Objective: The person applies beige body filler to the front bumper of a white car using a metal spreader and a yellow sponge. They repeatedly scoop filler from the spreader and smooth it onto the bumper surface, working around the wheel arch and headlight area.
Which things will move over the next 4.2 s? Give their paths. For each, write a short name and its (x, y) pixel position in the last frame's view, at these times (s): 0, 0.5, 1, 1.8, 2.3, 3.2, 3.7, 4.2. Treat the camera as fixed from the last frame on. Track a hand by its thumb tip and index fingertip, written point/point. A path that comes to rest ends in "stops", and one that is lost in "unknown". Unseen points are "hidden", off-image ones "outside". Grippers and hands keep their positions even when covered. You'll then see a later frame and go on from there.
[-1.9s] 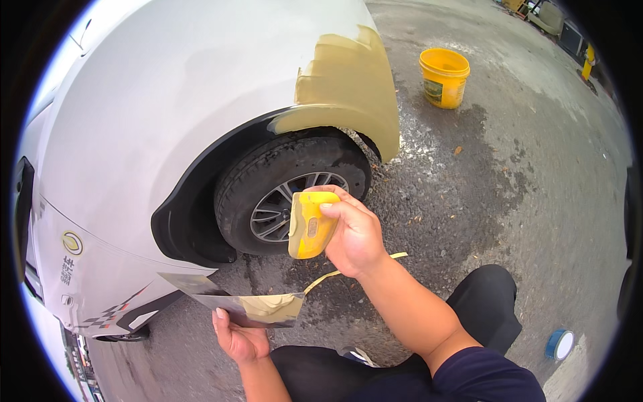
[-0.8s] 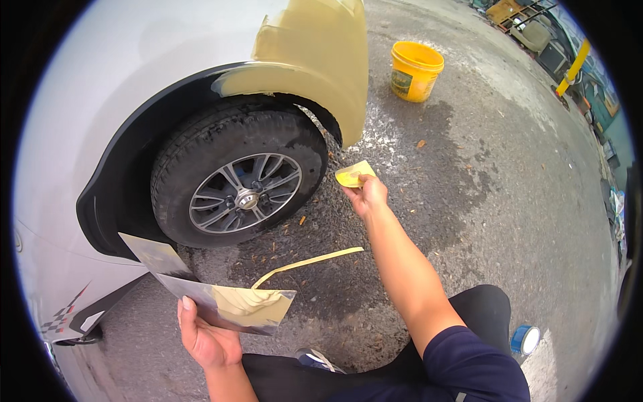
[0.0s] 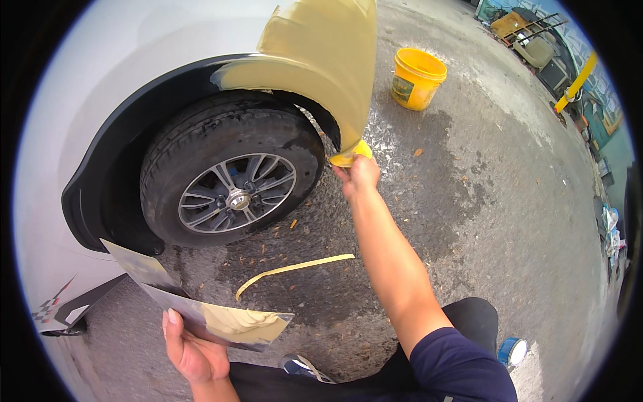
yellow plastic spreader: (351, 154) (322, 151) (329, 219) (354, 129) (292, 102) (288, 92) (306, 91) (331, 101)
pair of metal scraper plates with filler: (203, 311) (203, 300) (194, 288) (201, 277) (197, 278) hidden hidden (183, 274)
left hand: (168, 314)/(174, 293) (172, 305)/(177, 287) (160, 300)/(165, 284) (177, 292)/(184, 279) (181, 297)/(187, 288) unknown
right hand: (355, 156)/(356, 146) (336, 153)/(335, 138) (335, 216)/(333, 206) (359, 134)/(352, 117) (307, 98)/(269, 88) (304, 96)/(279, 89) (323, 97)/(302, 88) (343, 105)/(327, 95)

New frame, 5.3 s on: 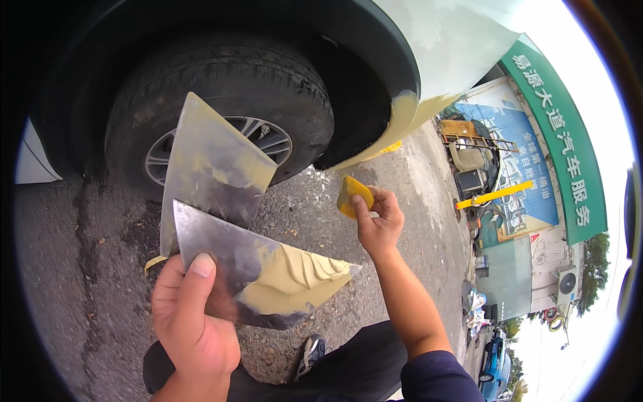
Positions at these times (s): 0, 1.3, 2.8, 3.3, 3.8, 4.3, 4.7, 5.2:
yellow plastic spreader: (354, 196) (434, 262) (404, 175) (364, 184) (303, 185) (300, 176) (305, 178) (320, 170)
pair of metal scraper plates with filler: (236, 241) (275, 258) (222, 251) (208, 251) (154, 298) (138, 294) (160, 299) (142, 298)
left hand: (199, 263)/(209, 251) (231, 259)/(245, 235) (187, 261)/(209, 224) (175, 266)/(192, 225) (119, 308)/(143, 273) (104, 303)/(133, 272) (128, 308)/(153, 275) (111, 305)/(129, 268)
right hand: (357, 200)/(366, 193) (453, 264)/(461, 243) (412, 169)/(408, 156) (372, 186)/(369, 180) (307, 189)/(302, 184) (304, 182)/(300, 176) (309, 183)/(304, 178) (325, 172)/(322, 169)

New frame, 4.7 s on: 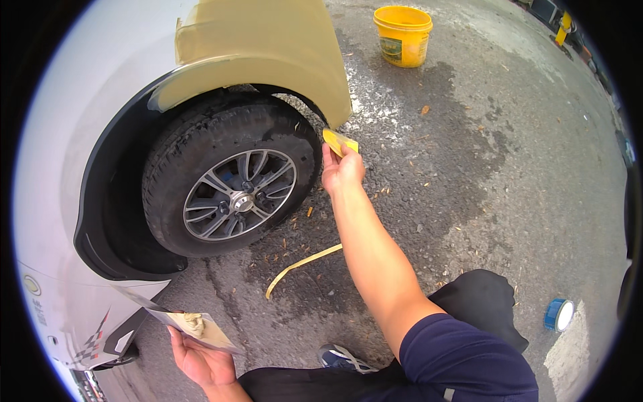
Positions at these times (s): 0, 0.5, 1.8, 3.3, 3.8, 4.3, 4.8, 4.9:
yellow plastic spreader: (340, 142) (330, 130) (346, 147) (196, 103) (315, 109) (171, 149) (242, 234) (282, 171)
pair of metal scraper plates with filler: (187, 323) (188, 324) (181, 293) (181, 303) (181, 308) (178, 309) (179, 299) (187, 303)
left hand: (170, 330)/(173, 313) (170, 331)/(172, 312) (157, 313)/(163, 293) (158, 321)/(163, 298) (159, 324)/(164, 301) (155, 325)/(162, 301) (156, 321)/(165, 299) (161, 322)/(172, 300)
right hand: (344, 144)/(342, 141) (332, 128)/(335, 126) (348, 145)/(346, 141) (195, 134)/(207, 97) (316, 111)/(317, 106) (180, 164)/(183, 143) (253, 223)/(247, 214) (285, 167)/(285, 159)

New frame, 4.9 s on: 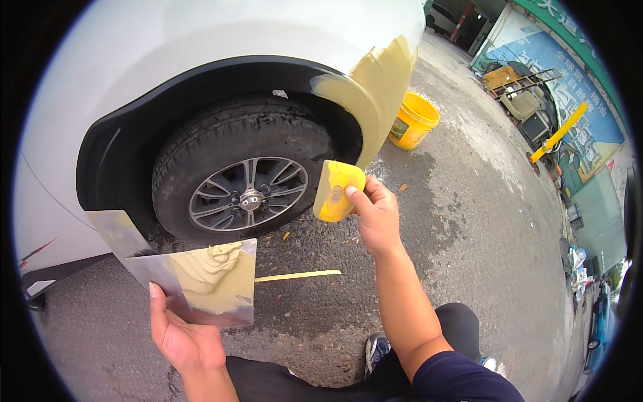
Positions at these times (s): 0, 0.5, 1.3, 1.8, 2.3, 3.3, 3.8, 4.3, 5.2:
yellow plastic spreader: (339, 191) (361, 130) (360, 124) (367, 123) (374, 129) (374, 125) (389, 144) (338, 119) (353, 129)
pair of metal scraper plates with filler: (186, 275) (212, 269) (205, 261) (209, 260) (210, 258) (214, 258) (214, 260) (219, 272) (220, 272)
left hand: (148, 287)/(160, 266) (180, 280)/(193, 265) (179, 277)/(194, 262) stops
right hand: (347, 189)/(342, 183) (366, 141)/(370, 134) (363, 133)/(368, 129) (370, 134)/(377, 131) (375, 139)/(384, 143) (378, 131)/(384, 132) (396, 138)/(403, 136) (337, 114)/(350, 119) (364, 137)/(358, 129)

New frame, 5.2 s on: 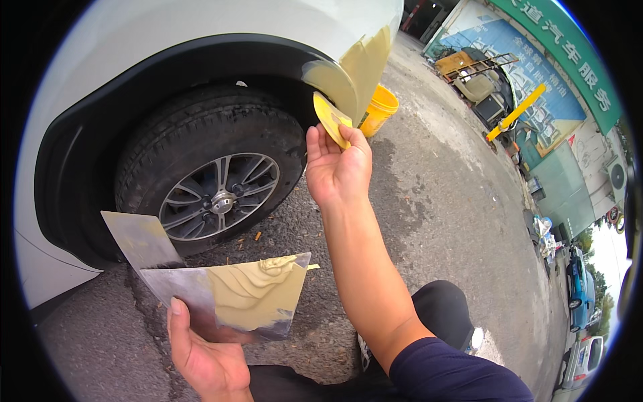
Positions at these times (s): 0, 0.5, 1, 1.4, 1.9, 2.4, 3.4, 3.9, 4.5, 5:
yellow plastic spreader: (333, 119) (329, 111) (291, 251) (341, 178) (355, 134) (348, 157) (355, 146) (332, 178) (310, 196) (304, 189)
pair of metal scraper plates with filler: (211, 288) (211, 287) (202, 289) (199, 285) (202, 283) (208, 281) (217, 279) (215, 302) (202, 359) (197, 373)
left hand: (170, 304)/(180, 278) (171, 303)/(182, 277) (163, 299)/(172, 277) (158, 304)/(168, 280) (163, 300)/(174, 279) (166, 296)/(178, 276) (179, 293)/(186, 275) (173, 319)/(177, 300) (177, 383)/(171, 357) (179, 395)/(171, 368)
right hand: (345, 126)/(337, 118) (342, 116)/(336, 110) (305, 261)/(288, 240) (343, 169)/(344, 164) (353, 136)/(360, 129) (348, 147)/(354, 144) (355, 136)/(357, 133) (334, 171)/(337, 168) (316, 189)/(314, 188) (312, 181)/(307, 180)

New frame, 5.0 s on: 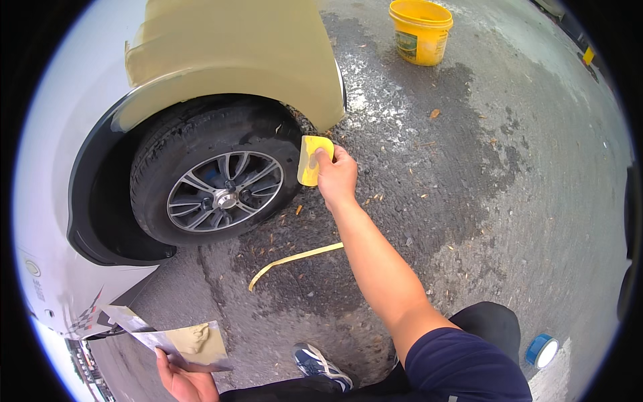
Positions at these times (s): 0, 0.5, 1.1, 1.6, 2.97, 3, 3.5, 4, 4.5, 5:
yellow plastic spreader: (314, 161) (347, 153) (352, 124) (341, 128) (227, 263) (227, 263) (285, 198) (350, 131) (352, 123) (336, 139)
pair of metal scraper plates with filler: (178, 342) (178, 325) (188, 324) (187, 323) (177, 307) (180, 309) (169, 307) (177, 300) stops
left hand: (156, 351)/(161, 335) (158, 332)/(165, 317) (161, 331)/(170, 315) (161, 332)/(169, 316) (173, 328)/(169, 321) (177, 327)/(173, 321) (162, 327)/(162, 321) (162, 318)/(164, 312) (165, 317)/(164, 312) (166, 314)/(165, 309)
right hand: (320, 150)/(318, 148) (352, 151)/(352, 147) (355, 127)/(357, 121) (339, 132)/(343, 124) (228, 270)/(223, 257) (228, 270)/(223, 258) (291, 182)/(282, 181) (353, 131)/(352, 124) (355, 123)/(354, 117) (338, 139)/(341, 131)

